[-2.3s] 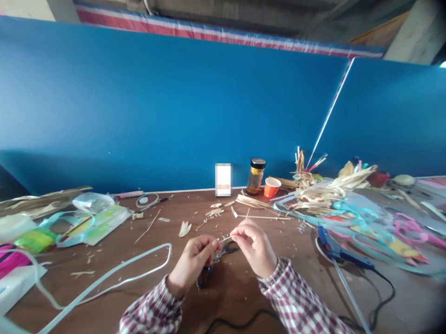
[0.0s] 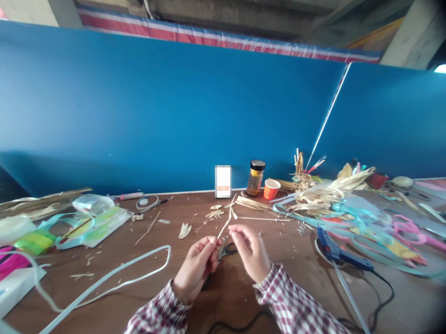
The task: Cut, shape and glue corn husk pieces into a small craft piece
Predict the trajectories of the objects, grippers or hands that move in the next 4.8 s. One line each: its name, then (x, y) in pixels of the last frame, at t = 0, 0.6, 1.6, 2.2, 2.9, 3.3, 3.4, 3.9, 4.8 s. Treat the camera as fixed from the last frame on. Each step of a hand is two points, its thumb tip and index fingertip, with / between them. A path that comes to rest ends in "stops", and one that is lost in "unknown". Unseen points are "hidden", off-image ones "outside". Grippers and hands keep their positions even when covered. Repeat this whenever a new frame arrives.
long corn husk strip: (227, 223) (242, 234) (223, 233) (225, 238) stops
left hand: (218, 239)/(221, 246) (233, 254)/(231, 261) (225, 244)/(224, 250) (223, 247)/(222, 249) (222, 247)/(221, 251) (223, 245)/(221, 246) (225, 247)/(223, 249) stops
right hand: (235, 233)/(232, 229) (227, 238)/(230, 250) (226, 241)/(225, 246) (227, 244)/(226, 249) (226, 245)/(225, 251) (226, 241)/(227, 247) (226, 242)/(226, 248) (225, 242)/(225, 250) (226, 245)/(224, 246)

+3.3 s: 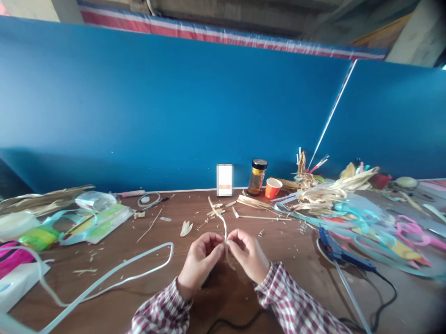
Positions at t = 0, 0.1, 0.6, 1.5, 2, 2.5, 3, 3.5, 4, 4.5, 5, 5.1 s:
long corn husk strip: (226, 238) (225, 238) (225, 239) (225, 238) (225, 239) (226, 239) (225, 238) (182, 217) (211, 227) (217, 238) (221, 242) (224, 240)
thin corn husk sliver: hidden hidden hidden hidden hidden hidden (236, 232) (265, 220) (265, 213) (269, 220) stops
left hand: (225, 243)/(223, 244) (226, 245)/(224, 247) (225, 246)/(225, 249) (225, 245)/(225, 247) (225, 246)/(225, 249) (225, 247)/(223, 253) (221, 241)/(221, 245) (187, 231)/(184, 226) (213, 235)/(217, 231) (220, 238)/(223, 241) (223, 243)/(227, 245) (224, 248)/(228, 246)
right hand: (227, 240)/(228, 246) (227, 240)/(227, 246) (226, 241)/(226, 248) (227, 243)/(225, 244) (229, 247)/(227, 244) (230, 248)/(228, 244) (240, 232)/(242, 224) (264, 217)/(270, 214) (270, 210)/(273, 208) (289, 208)/(308, 202) (226, 243)/(217, 234) (229, 240)/(221, 237)

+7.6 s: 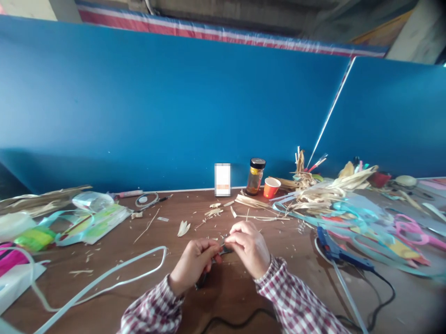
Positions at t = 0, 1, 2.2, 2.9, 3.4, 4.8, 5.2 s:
left hand: (221, 244)/(222, 256) (217, 241)/(219, 250) (217, 246)/(218, 253) (223, 250)/(220, 254) (225, 247)/(226, 253) (225, 249)/(226, 238) (223, 245)/(223, 241)
right hand: (228, 239)/(227, 242) (230, 239)/(230, 254) (232, 237)/(232, 241) (236, 234)/(233, 237) (226, 241)/(225, 246) stops

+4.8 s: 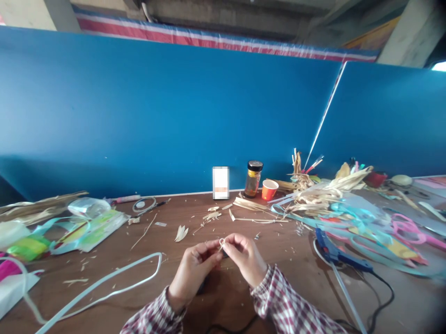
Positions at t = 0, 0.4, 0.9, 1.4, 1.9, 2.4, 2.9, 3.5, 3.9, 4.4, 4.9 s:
long corn husk strip: (222, 243) (220, 244) (216, 248) (220, 248) (216, 247) (219, 247) (217, 247) (215, 262) (213, 263) (209, 259) (211, 259)
left hand: (223, 253)/(224, 242) (220, 250)/(221, 246) (216, 250)/(215, 250) (217, 255)/(222, 255) (212, 250)/(214, 252) (216, 254)/(221, 252) (218, 251)/(218, 252) (219, 253)/(220, 254) stops

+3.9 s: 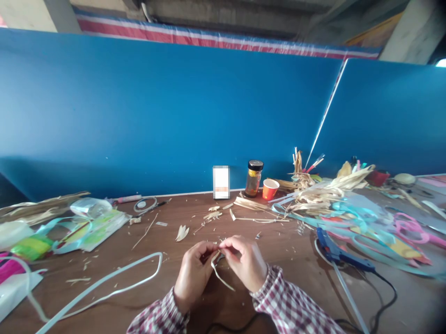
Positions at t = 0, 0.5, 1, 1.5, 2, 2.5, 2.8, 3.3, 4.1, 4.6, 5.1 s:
long corn husk strip: (213, 263) (209, 259) (211, 258) (216, 260) (222, 252) (226, 245) (228, 240) (225, 237) (225, 240) (222, 243) (221, 245)
right hand: (224, 248)/(219, 249) (225, 248)/(221, 250) (224, 249)/(215, 248) (226, 252)/(214, 248) (226, 246)/(227, 244) (232, 235)/(231, 236) (250, 218)/(250, 218) (226, 251)/(214, 238) (223, 248)/(221, 253) (225, 250)/(219, 253) (224, 249)/(216, 251)

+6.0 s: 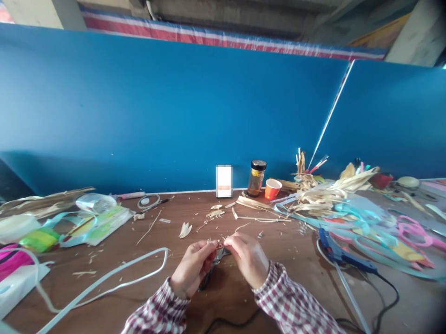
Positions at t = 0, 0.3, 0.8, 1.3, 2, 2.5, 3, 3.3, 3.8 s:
left hand: (219, 239)/(217, 251) (223, 243)/(221, 252) (221, 243)/(220, 253) (224, 248)/(226, 253) (220, 244)/(223, 244) (220, 248)/(226, 245) (219, 246)/(214, 226) (217, 247)/(220, 243) (221, 248)/(222, 249)
right hand: (228, 243)/(222, 246) (226, 245)/(223, 247) (231, 241)/(229, 245) (230, 244)/(226, 245) (237, 238)/(232, 227) (231, 245)/(223, 241) (240, 237)/(235, 236) (230, 246)/(224, 246) (231, 244)/(224, 242)

